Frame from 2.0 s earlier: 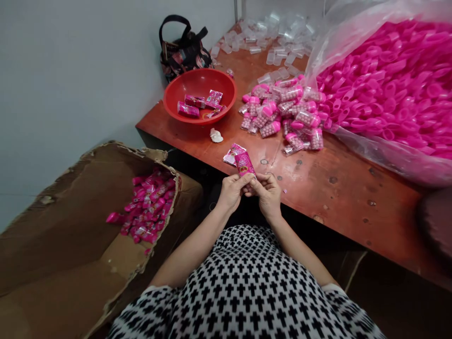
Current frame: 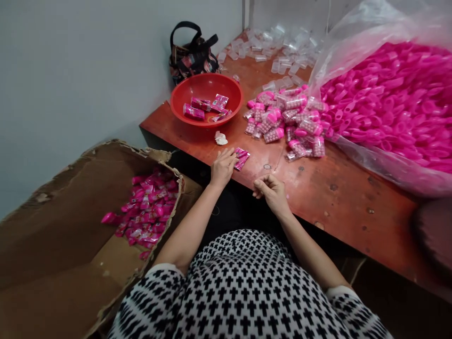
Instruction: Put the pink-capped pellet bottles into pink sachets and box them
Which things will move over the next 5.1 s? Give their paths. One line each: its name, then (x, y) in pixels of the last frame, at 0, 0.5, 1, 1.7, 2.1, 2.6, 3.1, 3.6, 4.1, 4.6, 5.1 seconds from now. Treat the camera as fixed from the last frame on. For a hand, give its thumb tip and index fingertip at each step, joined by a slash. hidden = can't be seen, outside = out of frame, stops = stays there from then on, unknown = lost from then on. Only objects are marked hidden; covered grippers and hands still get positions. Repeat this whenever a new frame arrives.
pink printed sachet: (240, 158) (254, 170) (252, 172) (245, 167) (246, 167) (251, 161) (246, 164) (236, 175) hidden hidden hidden
pink-capped pellet bottle: hidden hidden (297, 148) (258, 182) (257, 180) (258, 178) (254, 177) (240, 177) hidden hidden hidden
pink printed sachet: hidden (238, 157) (238, 157) (238, 157) (238, 157) (238, 157) (238, 157) (238, 157) (238, 157) (248, 157) (252, 177)
left hand: (238, 160)/(240, 154) (251, 172)/(251, 169) (253, 170)/(250, 174) (243, 161)/(246, 168) (249, 165)/(248, 171) (259, 170)/(257, 177) (255, 171)/(254, 183) (247, 183)/(247, 188) (233, 165)/(229, 155) (244, 166)/(246, 160) (255, 177)/(253, 179)
right hand: (256, 179)/(258, 183) (254, 167)/(257, 157) (296, 150)/(302, 148) (264, 185)/(260, 185) (263, 183)/(259, 185) (265, 180)/(260, 184) (260, 182)/(262, 181) (248, 186)/(251, 183) (254, 176)/(254, 179) (252, 161)/(256, 156) (272, 157)/(274, 161)

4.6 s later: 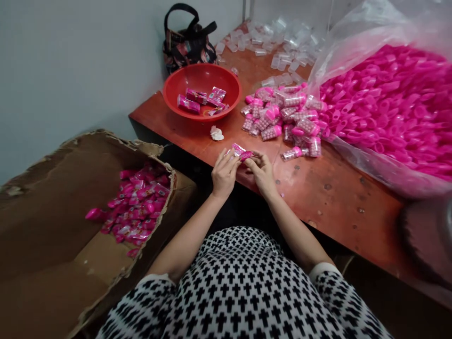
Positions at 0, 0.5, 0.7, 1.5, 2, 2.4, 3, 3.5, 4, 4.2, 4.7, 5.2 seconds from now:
pink printed sachet: (244, 154) (248, 176) (246, 176) (239, 169) (241, 165) (244, 161) (238, 161) (153, 174) hidden hidden hidden hidden
pink-capped pellet bottle: (292, 153) (292, 153) (293, 153) (247, 181) (248, 181) (251, 178) (245, 177) (153, 174) hidden hidden hidden hidden
pink printed sachet: hidden (233, 155) (233, 155) (233, 155) (233, 155) (233, 155) (233, 155) (233, 155) (236, 154) (243, 153) (238, 154) (221, 155)
left hand: (240, 164)/(242, 158) (251, 175)/(249, 177) (251, 175)/(247, 178) (233, 160)/(236, 165) (240, 161)/(241, 170) (250, 170)/(249, 173) (246, 171)/(246, 176) (178, 160)/(192, 153) (235, 157)/(236, 152) (241, 161)/(241, 154) (226, 161)/(226, 164) (221, 156)/(221, 159)
right hand: (248, 159)/(252, 154) (269, 156)/(271, 160) (288, 148)/(295, 157) (245, 184)/(250, 182) (247, 184)/(250, 183) (247, 185)/(252, 181) (251, 185)/(253, 178) (251, 174)/(252, 177) (250, 163)/(251, 165) (247, 157)/(252, 151) (234, 153)/(242, 145) (231, 144)/(239, 143)

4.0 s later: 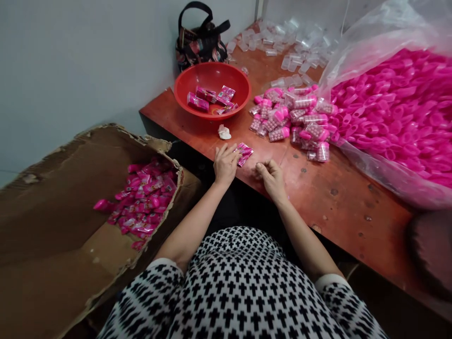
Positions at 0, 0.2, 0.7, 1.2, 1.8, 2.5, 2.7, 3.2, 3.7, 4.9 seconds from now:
pink printed sachet: (243, 153) (250, 153) (245, 154) (228, 154) (233, 152) (228, 155) (230, 156) (230, 157) (223, 157) (246, 159)
pink-capped pellet bottle: (279, 134) (279, 134) (279, 134) (279, 134) (279, 134) (279, 133) (279, 133) (253, 144) (251, 169) (257, 174)
left hand: (242, 156)/(243, 152) (248, 161)/(249, 154) (233, 160)/(233, 163) (228, 155)/(228, 158) (226, 152)/(230, 155) (228, 156)/(227, 161) (228, 155)/(227, 161) (232, 155)/(229, 162) (223, 153)/(221, 159) (246, 156)/(246, 161)
right hand: (258, 163)/(258, 165) (254, 157)/(259, 151) (242, 152)/(249, 145) (239, 143)/(246, 142) (232, 148)/(240, 142) (275, 129)/(286, 137) (276, 131)/(283, 132) (243, 148)/(252, 143) (255, 152)/(249, 163) (258, 170)/(265, 165)

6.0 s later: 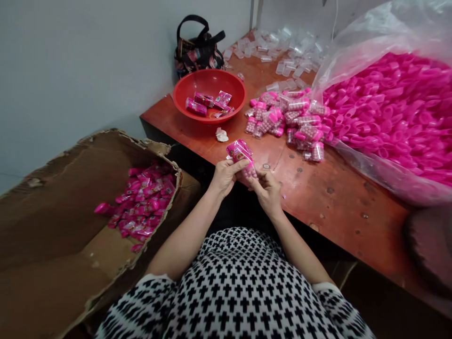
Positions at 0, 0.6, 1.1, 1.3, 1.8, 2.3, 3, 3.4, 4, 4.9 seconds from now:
pink printed sachet: (241, 154) (244, 161) (167, 164) hidden hidden hidden hidden hidden hidden hidden
pink-capped pellet bottle: (249, 169) (247, 168) (167, 164) hidden hidden hidden hidden hidden hidden hidden
pink printed sachet: hidden hidden (240, 150) (240, 150) (243, 145) (238, 158) (222, 158) (231, 158) (236, 159) (242, 164)
pink-capped pellet bottle: hidden hidden hidden hidden hidden hidden (253, 159) (247, 175) (259, 170) (263, 178)
left hand: (250, 162)/(249, 165) (255, 173)/(254, 177) (186, 156)/(194, 149) (243, 153)/(237, 141) (245, 154)/(242, 145) (241, 158)/(240, 163) (222, 153)/(224, 156) (232, 152)/(233, 158) (240, 154)/(239, 160) (240, 160)/(240, 162)
right hand: (250, 179)/(252, 173) (251, 176)/(259, 175) (255, 165)/(258, 172) (255, 162)/(257, 169) (250, 144)/(255, 139) unknown

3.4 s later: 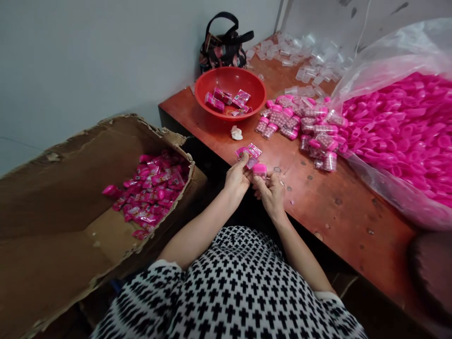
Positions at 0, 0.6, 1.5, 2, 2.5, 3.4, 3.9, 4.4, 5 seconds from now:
pink printed sachet: (246, 157) (252, 159) (256, 165) (260, 162) (262, 163) (268, 163) (265, 162) (260, 161) (175, 147)
pink-capped pellet bottle: (260, 176) (272, 173) (275, 181) (271, 182) (273, 180) (272, 178) (268, 179) (264, 176) (175, 147)
left hand: (248, 152)/(248, 158) (257, 154)/(254, 160) (254, 160)/(254, 163) (258, 160)/(258, 162) (259, 160)/(259, 162) (276, 171)/(268, 178) (271, 176)/(269, 178) (266, 169)/(259, 178) (182, 155)/(205, 148)
right hand: (257, 177)/(260, 177) (271, 171)/(272, 172) (276, 181)/(274, 185) (271, 181)/(270, 186) (274, 181)/(273, 185) (272, 179)/(269, 184) (268, 180)/(265, 184) (269, 182)/(268, 180) (262, 171)/(262, 175)

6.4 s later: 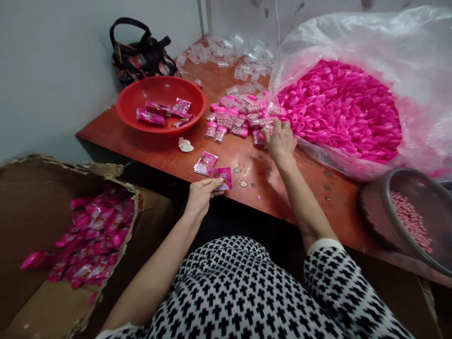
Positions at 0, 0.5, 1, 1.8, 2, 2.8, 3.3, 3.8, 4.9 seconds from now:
pink printed sachet: (222, 179) (211, 181) (202, 178) (198, 176) (203, 172) (211, 171) (205, 168) (195, 184) hidden
pink-capped pellet bottle: hidden (243, 148) (241, 146) (213, 188) (215, 187) (219, 188) (213, 184) (199, 187) hidden
left hand: (225, 178)/(223, 181) (213, 176)/(210, 181) (201, 175)/(201, 177) (200, 171)/(203, 177) (208, 174)/(209, 179) (221, 181)/(221, 188) (213, 178)/(216, 180) (206, 193)/(211, 196) (202, 159)/(199, 148)
right hand: (263, 131)/(267, 128) (260, 162)/(255, 162) (240, 150)/(245, 151) (212, 191)/(217, 190) (215, 191)/(217, 190) (218, 189)/(221, 190) (220, 189)/(225, 185) (210, 191)/(218, 187) (227, 185)/(230, 189)

